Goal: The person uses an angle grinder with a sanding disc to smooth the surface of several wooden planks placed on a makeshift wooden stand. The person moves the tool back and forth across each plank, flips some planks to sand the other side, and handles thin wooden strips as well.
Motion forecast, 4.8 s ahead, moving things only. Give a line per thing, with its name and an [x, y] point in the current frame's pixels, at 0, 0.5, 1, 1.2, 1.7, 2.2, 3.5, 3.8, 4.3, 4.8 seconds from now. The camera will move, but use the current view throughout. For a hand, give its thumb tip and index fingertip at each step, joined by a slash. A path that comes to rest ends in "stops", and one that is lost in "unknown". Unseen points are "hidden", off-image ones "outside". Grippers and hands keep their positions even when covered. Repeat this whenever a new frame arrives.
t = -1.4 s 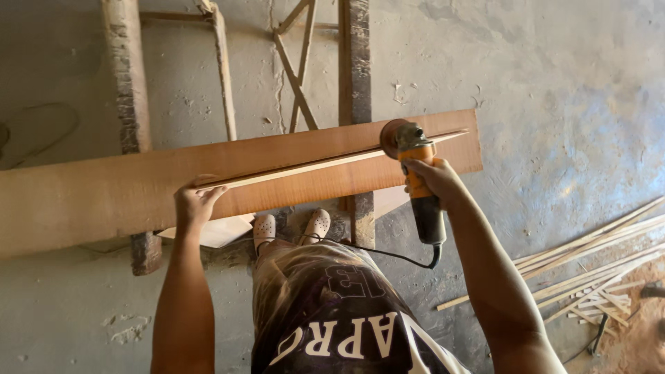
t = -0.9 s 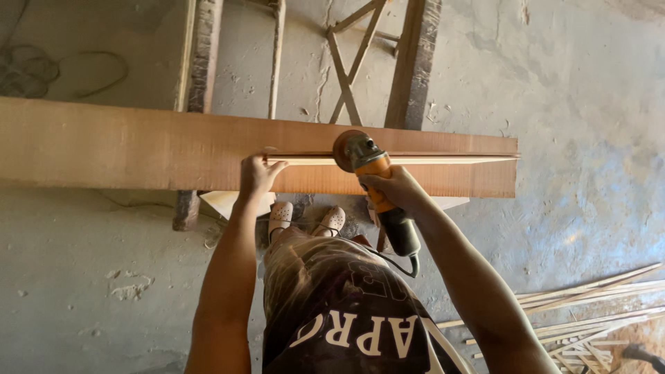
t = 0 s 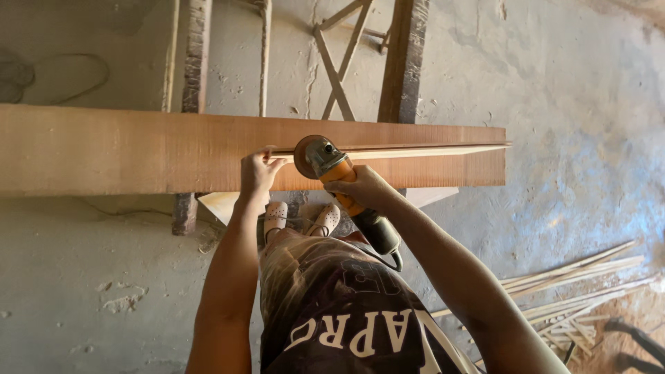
orange and black angle grinder: [346, 189] [401, 192] [455, 190] [473, 188] [521, 203] [478, 254] [475, 356] [454, 339] [454, 319] [456, 305]
pale cream wooden plank: [384, 152] [376, 154] [362, 158] [357, 157] [348, 160] [349, 159] [403, 238] [393, 218] [382, 202] [385, 219]
left hand: [286, 159]/[274, 161] [281, 159]/[277, 150] [276, 161]/[271, 153] [271, 161]/[267, 152] [260, 165]/[254, 156] [269, 165]/[267, 158] [437, 232]/[430, 225] [418, 225]/[412, 219] [388, 218]/[382, 216] [406, 235]/[409, 239]
right hand: [328, 189]/[335, 185] [388, 185]/[393, 187] [445, 177]/[444, 183] [467, 172]/[463, 178] [532, 182]/[519, 187] [487, 242]/[475, 240] [483, 350]/[471, 348] [461, 335]/[449, 333] [460, 313]/[448, 312] [461, 298]/[449, 297]

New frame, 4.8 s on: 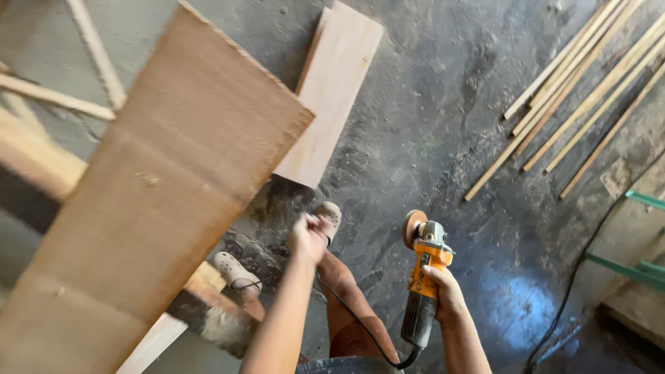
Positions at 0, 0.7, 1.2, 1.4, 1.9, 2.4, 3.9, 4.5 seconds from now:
orange and black angle grinder: [426, 278] [294, 358] outside outside outside outside outside outside
yellowish tan wooden plank: [154, 345] [154, 345] [154, 345] [154, 345] [173, 327] [177, 335] outside [23, 352]
right hand: [426, 268]/[419, 259] [295, 367]/[290, 352] outside outside outside outside/[228, 372] outside outside/[91, 369]

